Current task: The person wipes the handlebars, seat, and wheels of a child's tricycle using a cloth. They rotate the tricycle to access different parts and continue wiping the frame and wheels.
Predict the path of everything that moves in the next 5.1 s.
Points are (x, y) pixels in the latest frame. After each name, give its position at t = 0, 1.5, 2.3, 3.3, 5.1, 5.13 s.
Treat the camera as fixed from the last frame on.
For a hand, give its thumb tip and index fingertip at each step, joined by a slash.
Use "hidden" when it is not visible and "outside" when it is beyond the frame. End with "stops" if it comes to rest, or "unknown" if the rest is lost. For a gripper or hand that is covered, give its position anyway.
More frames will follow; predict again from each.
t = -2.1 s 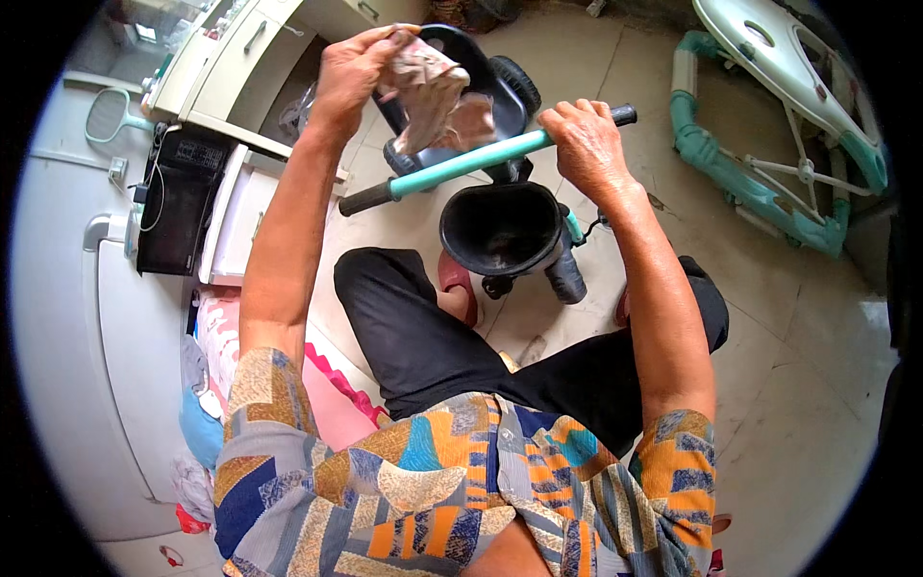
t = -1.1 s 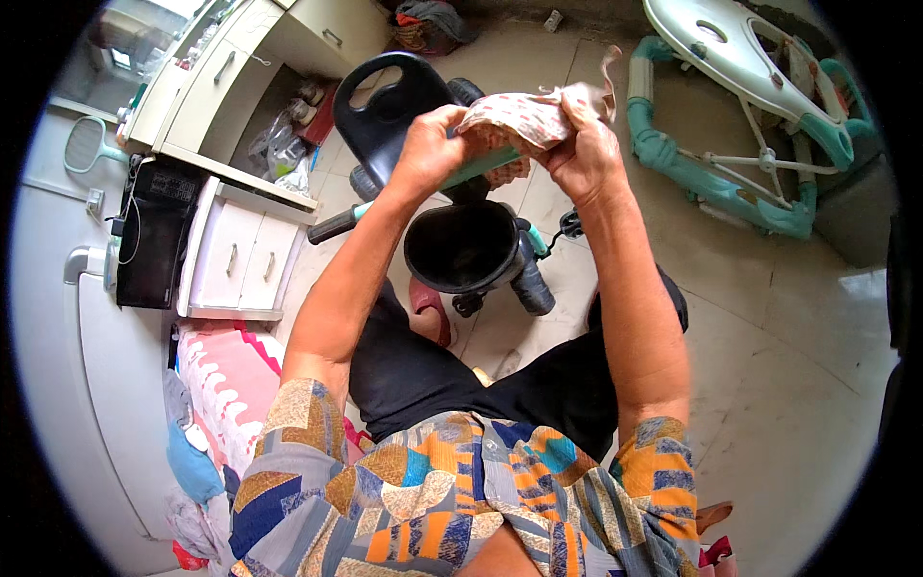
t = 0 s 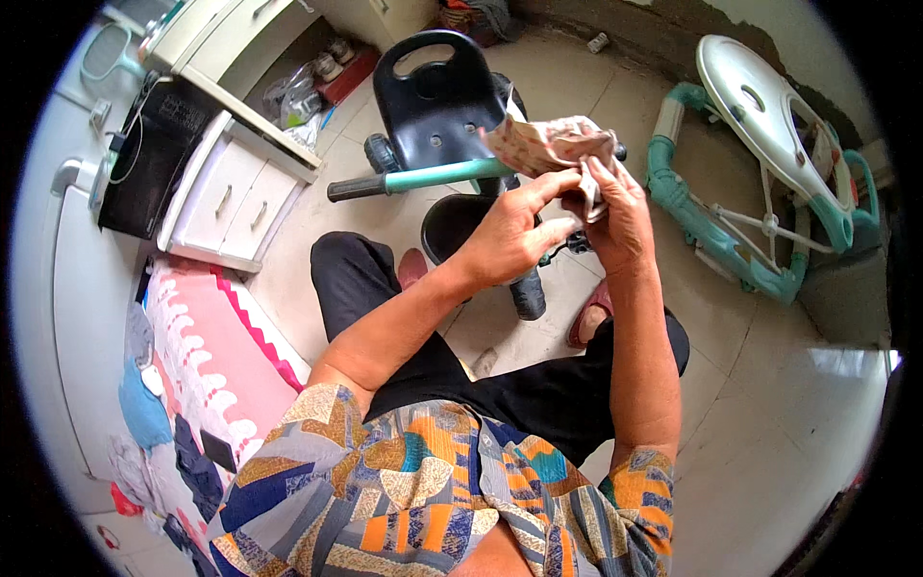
teal and black child's tricycle: (476, 185) (479, 193) (466, 210) (477, 225) (486, 249) (484, 247)
pink patterned cloth: (555, 149) (543, 164) (553, 179) (598, 237) (443, 229) (451, 226)
left hand: (571, 225)/(584, 189) (344, 153)/(348, 166) (397, 155)/(387, 166) (414, 160)/(403, 177) (433, 242)/(415, 251) (431, 242)/(413, 250)
right hand: (592, 161)/(581, 149) (560, 185)/(559, 158) (560, 200)/(565, 178) (610, 244)/(622, 242) (448, 227)/(438, 220) (459, 222)/(450, 213)

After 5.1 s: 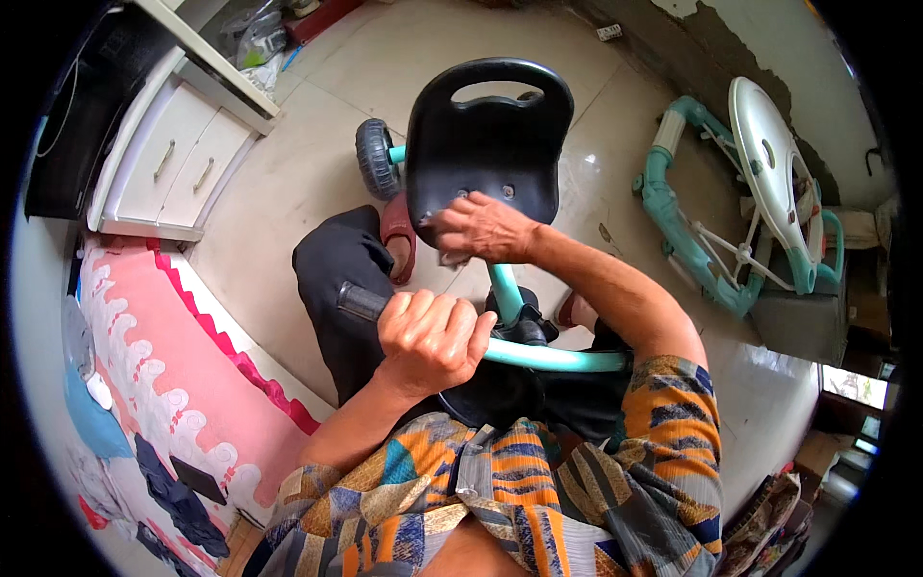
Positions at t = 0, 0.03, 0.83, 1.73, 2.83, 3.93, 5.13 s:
teal and black child's tricycle: (502, 288) (500, 285) (511, 267) (519, 287) (507, 282) (526, 310) (505, 218)
pink patterned cloth: (450, 251) (457, 248) (499, 192) (543, 138) (449, 277) (579, 343) (634, 224)
left hand: (482, 313)/(461, 322) (480, 314)/(459, 321) (478, 311)/(458, 316) (471, 308)/(460, 315) (491, 304)/(466, 313) (490, 344)/(455, 307) (428, 158)/(398, 155)
right hand: (456, 250)/(445, 240) (467, 244)/(458, 233) (514, 191)/(502, 178) (540, 145)/(554, 126) (452, 278)/(448, 272) (582, 336)/(570, 322) (651, 242)/(657, 223)

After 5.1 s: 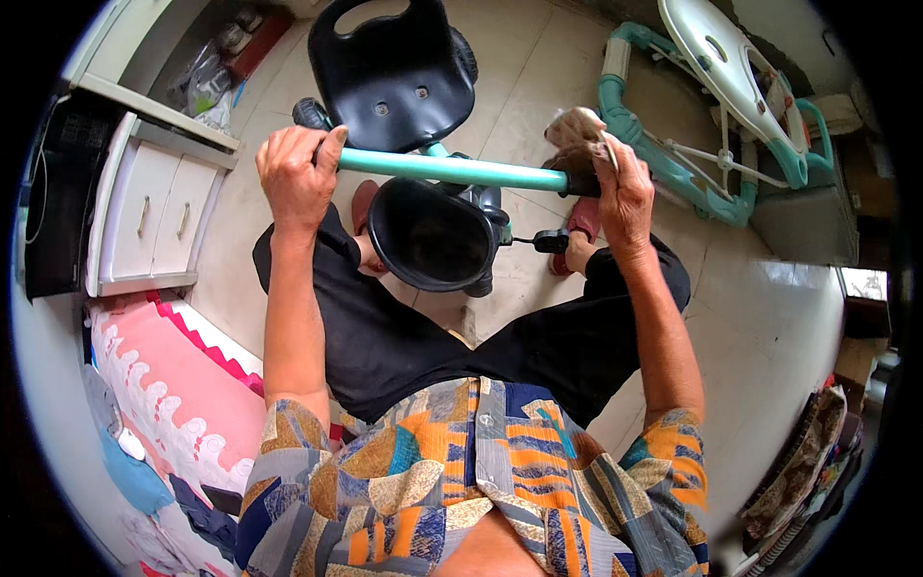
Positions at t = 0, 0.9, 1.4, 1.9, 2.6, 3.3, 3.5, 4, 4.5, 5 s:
teal and black child's tricycle: (440, 166) (420, 154) (438, 144) (436, 148) (453, 146) (454, 143) (461, 141) (468, 140) (497, 140) (495, 136)
pink patterned cloth: (577, 138) (372, 150) (405, 177) (511, 205) (448, 236) (528, 169) (527, 155) (511, 181) (494, 244) (486, 253)
left hand: (347, 130)/(326, 138) (330, 120)/(321, 144) (335, 112)/(325, 139) (325, 111)/(319, 138) (316, 113)/(310, 129) (319, 131)/(308, 115) (464, 244)/(447, 197) (490, 238)/(473, 235) (524, 205)/(503, 205) (528, 199)/(508, 197)
right hand: (600, 151)/(602, 130) (419, 168)/(401, 145) (441, 188)/(416, 167) (535, 235)/(525, 207) (481, 267)/(469, 242) (562, 174)/(552, 153) (560, 159)/(550, 141) (520, 200)/(510, 188) (487, 245)/(485, 235) (487, 247)/(481, 236)

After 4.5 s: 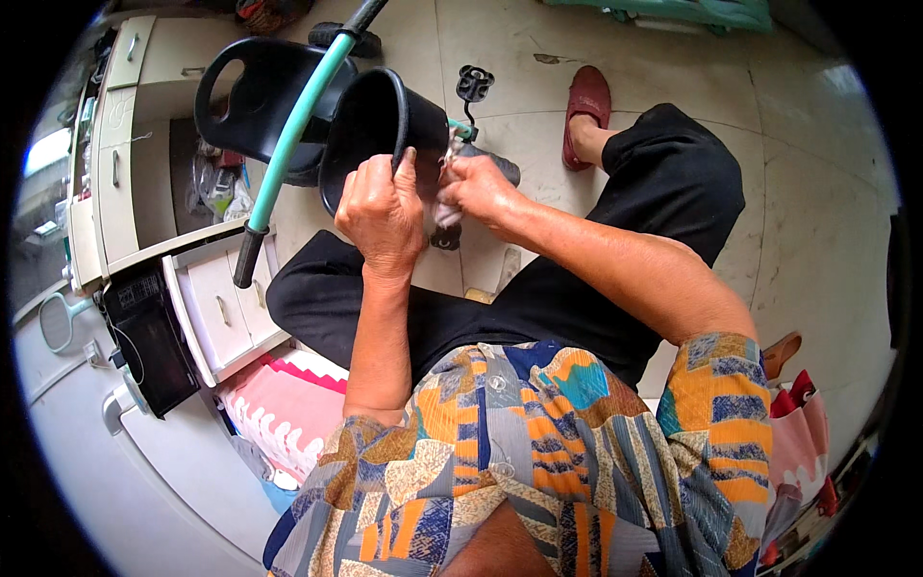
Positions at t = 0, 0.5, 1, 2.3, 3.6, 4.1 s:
pink patterned cloth: (447, 195) (443, 208) (449, 182) (454, 84) (346, 209) (375, 194)
left hand: (411, 155)/(393, 169) (410, 148)/(391, 159) (418, 146)/(400, 160) (411, 143)/(396, 149) (348, 210)/(338, 184) (350, 193)/(371, 162)
right hand: (440, 200)/(434, 192) (440, 203)/(430, 195) (461, 183)/(443, 173) (476, 121)/(462, 102) (423, 95)/(444, 68) (433, 105)/(443, 95)

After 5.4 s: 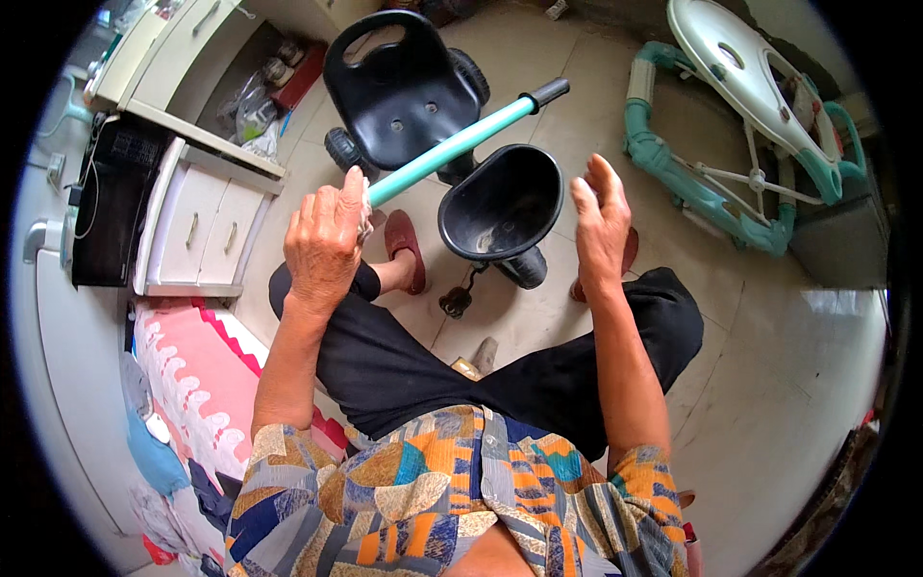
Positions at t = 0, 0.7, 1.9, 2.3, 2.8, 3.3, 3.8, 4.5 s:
teal and black child's tricycle: (454, 166) (452, 172) (449, 169) (454, 172) (463, 170) (460, 165) (498, 157) (450, 163)
pink patterned cloth: (365, 219) (342, 219) (338, 179) (338, 176) (412, 136) (383, 149) (475, 95) (378, 125)
left hand: (353, 215)/(355, 170) (343, 246)/(347, 230) (354, 220)/(354, 191) (454, 184)/(434, 141) (520, 164)/(502, 134) (385, 169)/(369, 144) (464, 104)/(477, 76) (379, 141)/(374, 120)
right hand: (578, 180)/(596, 156) (547, 114)/(543, 106) (557, 125)/(557, 114) (561, 128)/(557, 118) (566, 135)/(564, 131) (577, 144)/(576, 143) (608, 229)/(619, 227) (568, 179)/(569, 180)

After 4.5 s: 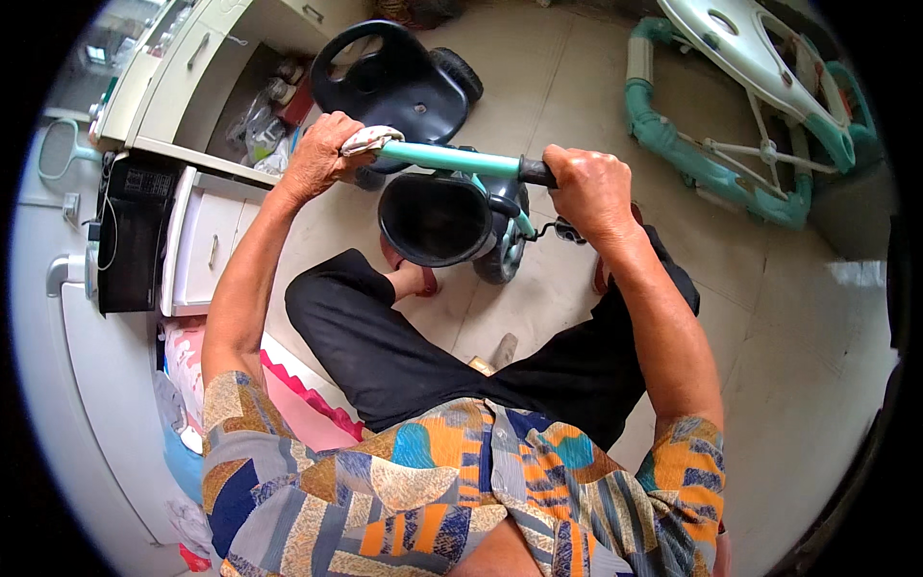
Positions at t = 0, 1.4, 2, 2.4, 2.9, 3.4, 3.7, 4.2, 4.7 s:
teal and black child's tricycle: (440, 170) (483, 180) (476, 172) (463, 174) (470, 181) (472, 186) stops
pink patterned cloth: (369, 140) (469, 33) (498, 168) (557, 159) (565, 162) (550, 210) (612, 214) (584, 185) (614, 184)
left hand: (372, 156)/(364, 135) outside (481, 184)/(488, 154) (568, 192)/(552, 159) (417, 129)/(402, 146) (408, 121)/(400, 138) (406, 122)/(401, 136) (406, 119)/(402, 134) (414, 116)/(399, 136)
right hand: (560, 173)/(562, 174) (537, 204)/(543, 211) (540, 197)/(545, 180) (539, 195)/(535, 126) (558, 177)/(545, 152) (565, 211)/(559, 179) (621, 213)/(629, 200) (559, 205)/(558, 184) (605, 193)/(611, 182)

